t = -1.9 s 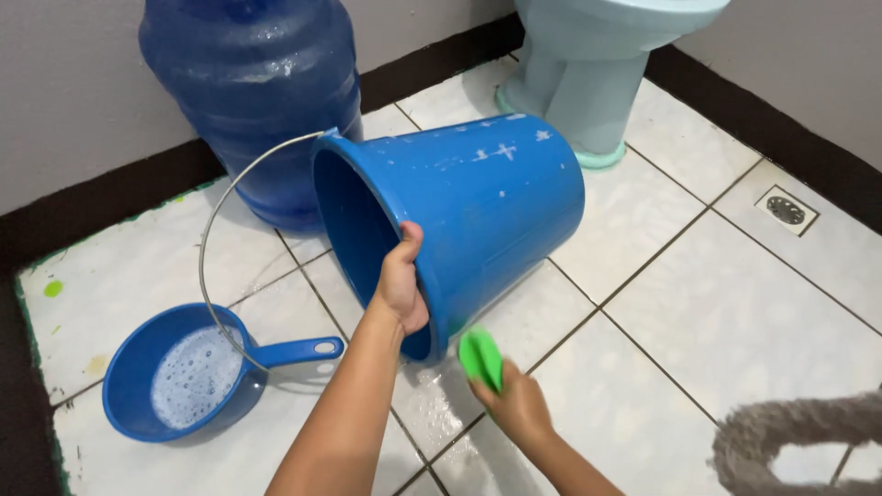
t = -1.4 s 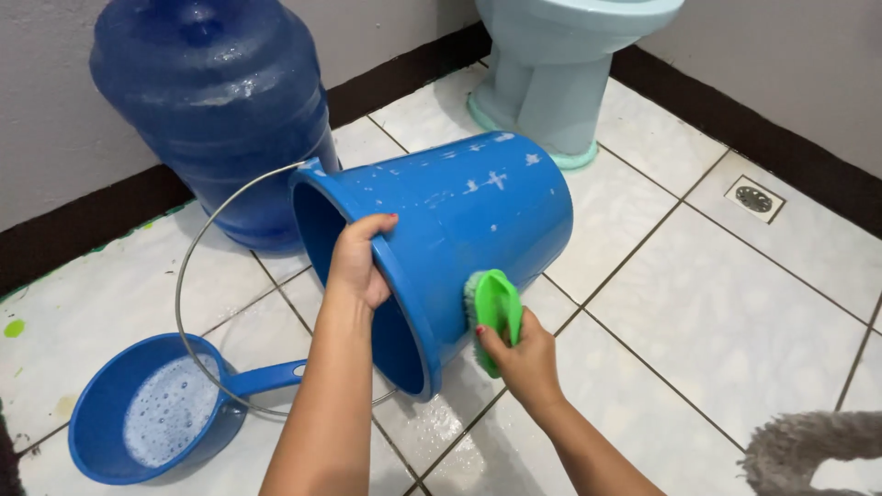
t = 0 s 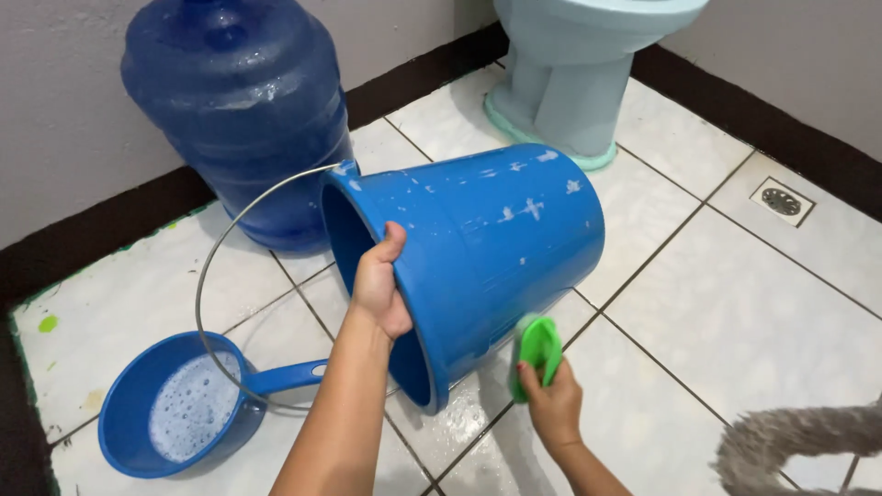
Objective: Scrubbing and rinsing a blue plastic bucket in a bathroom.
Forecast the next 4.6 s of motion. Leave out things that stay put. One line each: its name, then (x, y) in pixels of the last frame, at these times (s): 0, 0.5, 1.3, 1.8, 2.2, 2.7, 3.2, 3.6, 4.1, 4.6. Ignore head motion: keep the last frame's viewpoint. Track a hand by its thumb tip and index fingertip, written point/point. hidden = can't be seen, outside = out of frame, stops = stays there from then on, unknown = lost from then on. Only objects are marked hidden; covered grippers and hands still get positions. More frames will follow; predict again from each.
blue plastic bucket: (464, 262) (445, 267) (440, 266) (461, 281) (463, 272) (464, 234) (480, 258) (499, 235) (492, 230) (484, 239)
green scrub brush: (536, 355) (612, 258) (610, 244) (595, 220) (559, 240) (610, 254) (594, 256) (470, 247) (483, 289) (534, 297)
left hand: (391, 220)/(444, 225) (384, 251)/(432, 255) (360, 253)/(394, 244) (439, 388)/(451, 350) (454, 426)/(449, 390) (389, 296)/(379, 263) (443, 343)/(431, 302) (457, 342)/(454, 296) (461, 341)/(467, 305) (448, 316)/(448, 270)
right hand: (521, 362)/(534, 353) (596, 239)/(602, 259) (600, 227)/(614, 242) (579, 205)/(601, 220) (544, 239)/(576, 244) (599, 239)/(617, 255) (582, 247)/(607, 254) (454, 270)/(484, 267) (471, 297)/(489, 278) (525, 330)/(550, 320)

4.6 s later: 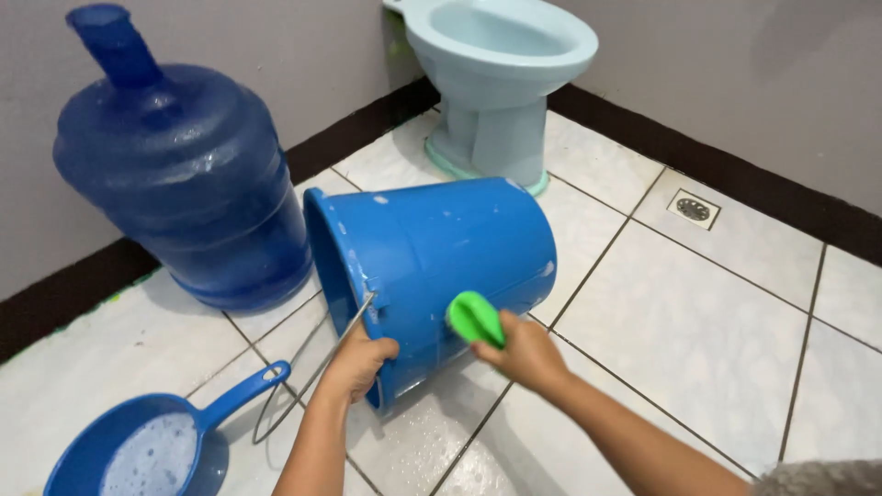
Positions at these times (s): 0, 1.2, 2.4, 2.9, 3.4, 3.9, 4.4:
blue plastic bucket: (430, 273) (450, 283) (512, 194) (223, 229) stops
green scrub brush: (475, 321) (595, 287) (523, 315) (414, 372) (199, 388) (61, 381) (13, 400)
blue water dipper: (131, 452) (131, 452) (131, 452) (29, 489) (79, 482) (70, 470) (139, 473)
left hand: (395, 349)/(393, 306) (297, 292)/(302, 281) (434, 226)/(437, 219) (167, 387)/(145, 370) outside/(76, 473) outside/(82, 476) (171, 481)/(132, 460)
right hand: (470, 353)/(493, 341) (596, 263)/(593, 286) (530, 289)/(527, 287) (408, 343)/(416, 357) (186, 347)/(196, 386) (30, 353)/(59, 374) (21, 410)/(19, 409)

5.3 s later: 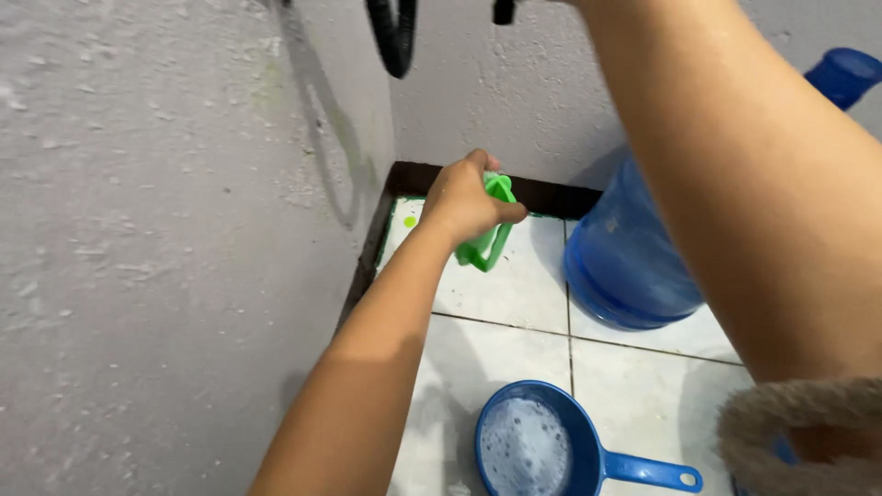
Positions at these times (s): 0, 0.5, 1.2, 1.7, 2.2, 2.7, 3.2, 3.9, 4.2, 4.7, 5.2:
green scrub brush: (487, 225) (484, 206) (490, 161) (463, 205) (479, 197) (473, 192) (415, 208) (462, 194) (436, 203) (474, 243) (515, 431)
blue water dipper: (540, 444) (540, 444) (540, 444) (540, 444) (540, 444) (540, 444) (540, 444) (540, 444) (540, 444) (540, 444) (536, 477)
left hand: (520, 213)/(489, 167) (508, 195)/(476, 150) (495, 183)/(470, 128) (482, 206)/(452, 146) (489, 237)/(464, 164) (433, 215)/(414, 192) (409, 214)/(393, 199) (441, 195)/(450, 191) (420, 197)/(432, 197) (496, 394)/(469, 373) (471, 418)/(474, 405)

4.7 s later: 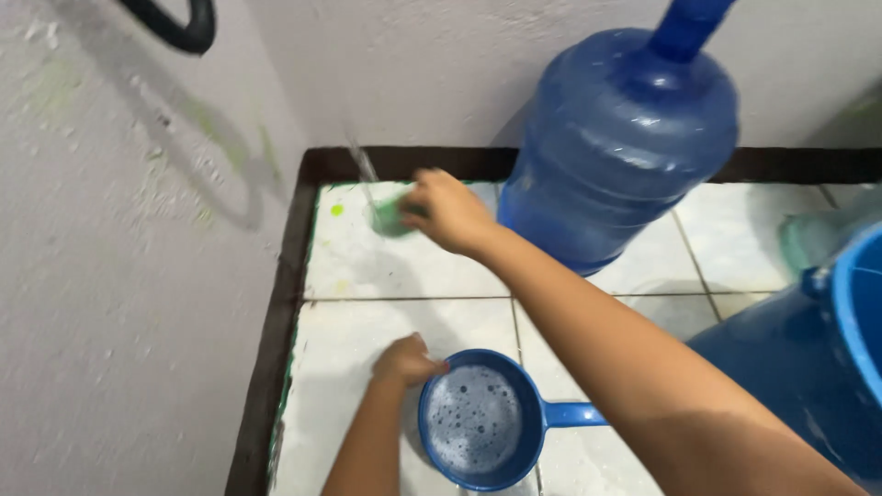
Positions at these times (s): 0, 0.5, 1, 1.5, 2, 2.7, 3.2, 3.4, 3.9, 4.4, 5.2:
blue plastic bucket: (813, 365) (813, 365) (813, 365) (813, 365) (813, 365) (813, 365) (813, 365) (813, 365) outside (485, 310) (436, 177)
green scrub brush: (395, 215) (468, 385) (442, 415) (442, 415) (442, 415) hidden hidden hidden hidden hidden hidden
blue water dipper: (482, 419) (479, 421) (455, 405) outside outside outside hidden hidden hidden hidden hidden
left hand: (445, 356)/(419, 341) (425, 383)/(428, 371) (386, 419)/(383, 404) outside outside outside (397, 396)/(372, 376) (412, 365)/(385, 337) (415, 296)/(393, 246) (364, 281)/(287, 226) (345, 201)/(270, 182)
right hand: (406, 226)/(403, 211) (486, 372)/(471, 350) (486, 309)/(476, 279) (445, 458)/(389, 436) outside outside/(333, 495) (592, 272)/(564, 219) (779, 211)/(823, 145) (728, 294)/(728, 238) (441, 361)/(377, 299) (388, 159)/(381, 175)

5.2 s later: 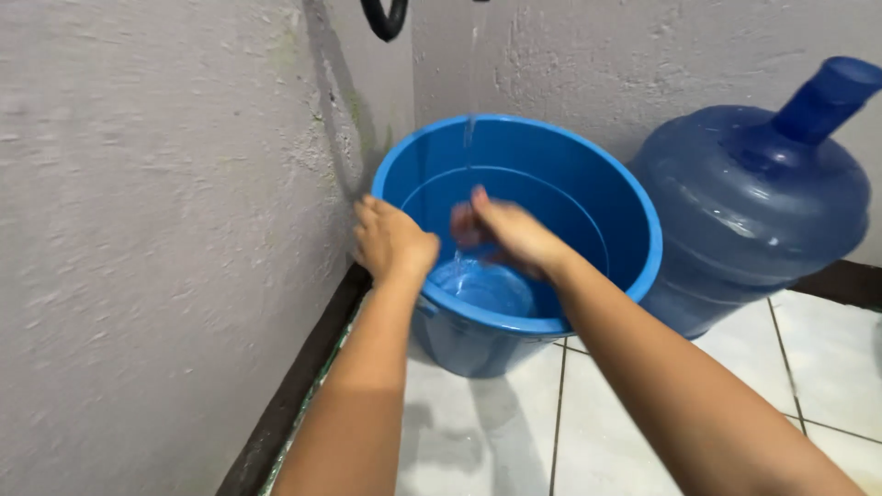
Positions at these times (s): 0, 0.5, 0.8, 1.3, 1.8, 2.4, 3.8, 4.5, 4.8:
blue plastic bucket: (510, 241) (528, 184) (535, 185) (509, 183) (484, 214) (499, 231) (510, 231) (507, 154) (511, 159)
left hand: (418, 234)/(360, 198) (403, 211)/(376, 180) (405, 215)/(378, 184) (401, 228)/(371, 193) (405, 272)/(359, 219) (389, 222)/(378, 183) (472, 252)/(465, 247) (472, 326)/(449, 317) (443, 245)/(401, 231)
right hand: (469, 208)/(457, 219) (398, 121)/(390, 131) (408, 170)/(398, 144) (424, 138)/(442, 143) (457, 119)/(432, 136) (598, 243)/(628, 215) (599, 229)/(561, 239) (568, 274)/(554, 247) (541, 259)/(531, 235)

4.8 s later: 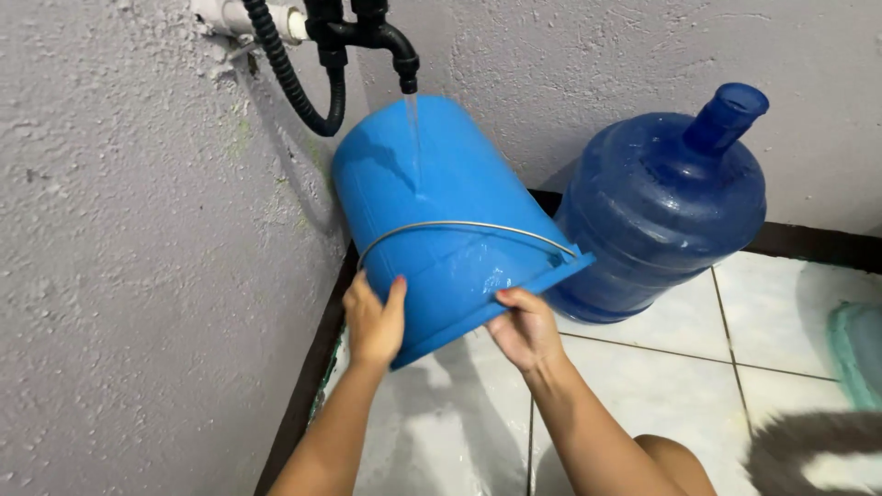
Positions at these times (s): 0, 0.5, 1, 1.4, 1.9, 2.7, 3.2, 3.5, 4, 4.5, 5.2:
blue plastic bucket: (448, 231) (455, 287) (448, 295) (461, 275) (463, 280) (463, 286) (460, 300) (455, 299) (446, 299) (421, 320) (438, 320)
left hand: (408, 285)/(366, 273) (500, 316)/(477, 252) (380, 305)/(379, 271) (396, 213)/(397, 179) (408, 222)/(392, 219) (386, 235)/(364, 224) (380, 235)/(379, 205) (361, 272)/(349, 247) (362, 213)/(350, 187) (356, 227)/(339, 201) (343, 273)/(314, 227)
right hand: (501, 292)/(490, 267) (410, 350)/(406, 325) (521, 229)/(503, 225) (426, 183)/(429, 177) (383, 184)/(391, 190) (412, 177)/(425, 174) (434, 164)/(441, 170) (444, 155)/(451, 159) (423, 159)/(432, 163) (407, 180)/(422, 181) (432, 169)/(440, 185)

